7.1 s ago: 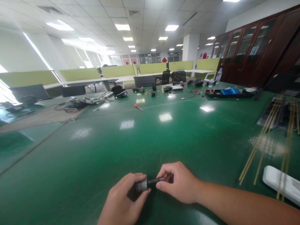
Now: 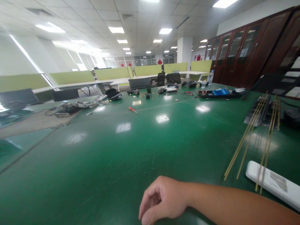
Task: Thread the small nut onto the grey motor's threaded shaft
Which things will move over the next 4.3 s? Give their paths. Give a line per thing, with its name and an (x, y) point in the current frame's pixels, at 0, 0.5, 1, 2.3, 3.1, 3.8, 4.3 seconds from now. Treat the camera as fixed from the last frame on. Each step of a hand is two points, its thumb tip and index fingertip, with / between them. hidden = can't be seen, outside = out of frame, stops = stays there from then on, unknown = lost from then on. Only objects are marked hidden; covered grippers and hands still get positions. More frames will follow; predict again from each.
grey motor with threaded shaft: hidden (137, 180) (142, 190) (140, 192) (138, 191) stops
right hand: outside/(140, 223) (154, 185)/(148, 171) (151, 194)/(146, 184) (148, 193)/(147, 191) (148, 193)/(148, 191) (148, 191)/(148, 190) (148, 190)/(148, 190)

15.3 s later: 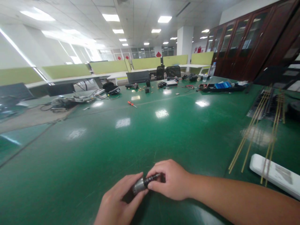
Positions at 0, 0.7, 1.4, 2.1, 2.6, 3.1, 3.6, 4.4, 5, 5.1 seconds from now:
grey motor with threaded shaft: (140, 185) (140, 187) (138, 187) (136, 187) (135, 186) (133, 185) (132, 185) stops
left hand: (146, 190)/(145, 178) (145, 191)/(144, 179) (144, 191)/(143, 179) (142, 191)/(140, 179) (141, 191)/(139, 179) (140, 190)/(138, 177) (138, 190)/(137, 178) stops
right hand: (150, 188)/(146, 183) (149, 188)/(148, 184) (149, 187)/(149, 184) (150, 185)/(150, 182) (149, 185)/(150, 182) (150, 182)/(150, 180) stops

